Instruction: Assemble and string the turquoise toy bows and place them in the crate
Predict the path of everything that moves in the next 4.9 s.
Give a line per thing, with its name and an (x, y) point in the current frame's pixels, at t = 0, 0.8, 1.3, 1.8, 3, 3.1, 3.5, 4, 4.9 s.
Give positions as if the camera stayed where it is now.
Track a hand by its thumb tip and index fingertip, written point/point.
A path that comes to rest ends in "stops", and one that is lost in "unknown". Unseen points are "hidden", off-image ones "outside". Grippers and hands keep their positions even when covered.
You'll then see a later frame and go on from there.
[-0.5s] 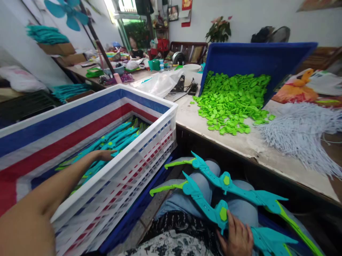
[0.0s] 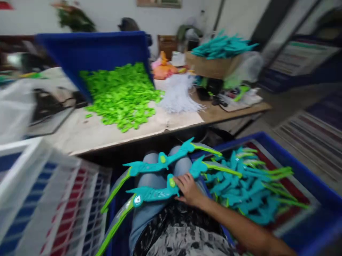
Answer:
small green plastic cap: hidden hidden hidden hidden hidden hidden (164, 125) (165, 132) (176, 188)
right hand: (175, 197)/(173, 178) (174, 176)/(173, 178) (172, 155)/(171, 155) (143, 121)/(145, 116) unknown

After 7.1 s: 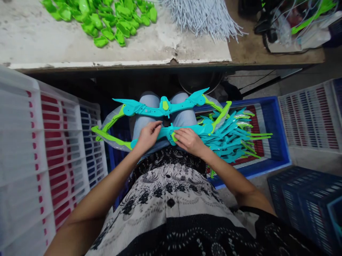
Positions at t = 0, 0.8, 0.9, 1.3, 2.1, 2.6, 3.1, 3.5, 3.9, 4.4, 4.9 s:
turquoise toy bow with green tips: (165, 106) (165, 106) (165, 106) (165, 106) (164, 105) (158, 106) stops
small green plastic cap: (174, 137) (172, 137) (172, 138) (173, 130) (165, 129) stops
white bowstring: hidden hidden hidden hidden hidden hidden (225, 15) (245, 55) (250, 96) (247, 78) (241, 134)
left hand: (164, 127)/(165, 124) (174, 133)/(171, 130) (174, 133)/(171, 129) (165, 140)/(169, 130) (166, 122)/(163, 109) (164, 110)/(158, 97) (162, 112)/(159, 99) (192, 95)/(194, 78) (233, 96)/(228, 101) (270, 81)/(265, 89) (220, 141)/(220, 141)
right hand: (176, 142)/(172, 137) (171, 141)/(172, 127) (171, 141)/(172, 127) (175, 138)/(173, 129) (222, 113)/(217, 110) (228, 34)/(225, 37) (230, 24)/(229, 25) (251, 61)/(246, 65) (284, 86)/(272, 88) (233, 120)/(224, 118) (242, 141)/(237, 142)

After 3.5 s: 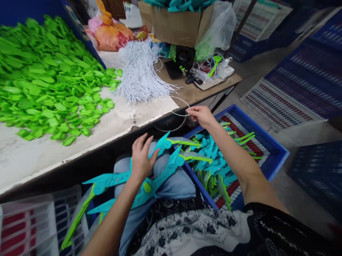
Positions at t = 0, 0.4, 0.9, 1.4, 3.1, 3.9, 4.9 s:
turquoise toy bow with green tips: (147, 188) (147, 188) (147, 188) (147, 188) (147, 188) (146, 205) (150, 200)
white bowstring: (184, 104) (207, 127) (196, 120) (224, 156) (165, 203) (160, 206) (160, 206)
white bowstring: hidden hidden hidden hidden hidden (164, 89) (187, 124)
left hand: (157, 150)/(153, 137) (191, 135)/(190, 139) (205, 120)/(207, 125) (207, 172)/(208, 171) outside (160, 197)/(156, 195) (196, 150)/(199, 150)
right hand: (186, 112)/(187, 112) (216, 120)/(212, 121) (198, 158)/(193, 156) (223, 165)/(221, 167) (213, 174)/(210, 165) (166, 97)/(166, 95) (201, 147)/(199, 148)

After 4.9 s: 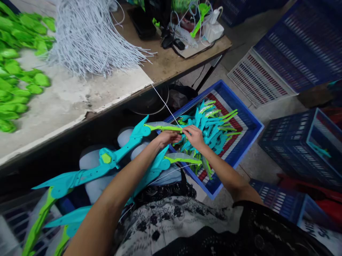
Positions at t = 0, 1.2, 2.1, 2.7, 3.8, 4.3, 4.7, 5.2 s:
turquoise toy bow with green tips: (107, 159) (107, 159) (113, 158) (109, 158) (94, 179) (25, 253) (31, 255) outside
white bowstring: (166, 105) (125, 164) (60, 212) (46, 217) (46, 225) (46, 241) (52, 226) (66, 241)
left hand: (178, 134)/(181, 133) (14, 236)/(23, 228) outside outside outside outside outside outside
right hand: (183, 130)/(181, 132) (180, 127)/(178, 118) (103, 165)/(88, 164) (102, 166)/(89, 167) (52, 190)/(44, 185) outside outside outside

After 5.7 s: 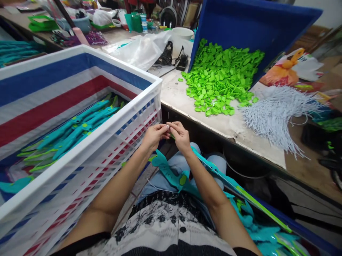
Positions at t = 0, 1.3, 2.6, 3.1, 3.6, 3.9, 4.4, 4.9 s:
turquoise toy bow with green tips: (183, 181) (183, 181) (198, 196) (198, 196) (199, 197) (195, 204) (193, 203) (195, 201)
white bowstring: (171, 191) (171, 191) (174, 198) (173, 196) (174, 195) (171, 203) (168, 200) (169, 185)
white bowstring: (214, 176) (207, 182) (198, 182) stops
left hand: (170, 127)/(169, 129) (169, 142)/(171, 141) (148, 150)/(150, 150) (149, 147)/(150, 147) (152, 148)/(150, 142) (151, 147)/(150, 145) (151, 146)/(151, 144) (156, 146)/(159, 146)
right hand: (171, 129)/(166, 124) (173, 139)/(171, 141) (160, 169)/(155, 157) (160, 169)/(155, 156) (159, 169)/(155, 156) (158, 161)/(156, 150) (151, 144)/(150, 146) (174, 115)/(172, 118)

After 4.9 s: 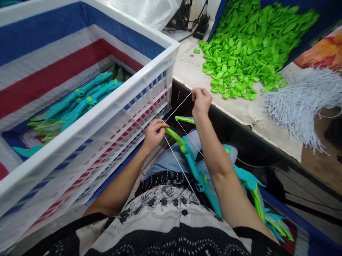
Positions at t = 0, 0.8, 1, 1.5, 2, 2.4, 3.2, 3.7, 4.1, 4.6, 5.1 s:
turquoise toy bow with green tips: (201, 181) (197, 163) (198, 164) (202, 174) (200, 180) (202, 182) (214, 174) (248, 155) (200, 174) (196, 160) (193, 160)
turquoise toy bow with green tips: (227, 153) (227, 153) (227, 153) (227, 153) (227, 153) (227, 153) (225, 160) (267, 145) (204, 166) (210, 157) (198, 155)
small green plastic cap: hidden hidden hidden hidden hidden hidden hidden hidden (200, 176) (197, 160) (193, 160)
white bowstring: (179, 165) (186, 172) (187, 172) (189, 172) (183, 172) (182, 173) (207, 171) (246, 157) (218, 168) (214, 154) (215, 153)
white bowstring: (203, 156) (203, 156) (203, 156) (203, 156) (203, 156) (203, 156) (226, 162) (288, 170) (224, 162) (226, 153) (219, 153)
left hand: (167, 125)/(170, 126) (166, 119)/(164, 120) (166, 121)/(163, 121) (165, 118)/(165, 119) (166, 127)/(166, 126) (164, 129)/(164, 128) (215, 161)/(215, 158) (266, 121)/(263, 123) (193, 152)/(194, 155) (195, 155)/(211, 147) (186, 148)/(193, 146)
right hand: (190, 92)/(187, 95) (166, 121)/(163, 121) (166, 120)/(161, 118) (167, 119)/(163, 118) (169, 124)/(166, 125) (169, 127)/(168, 129) (219, 158)/(218, 147) (256, 143)/(261, 123) (200, 160)/(195, 157) (212, 161)/(213, 153) (199, 169)/(203, 155)

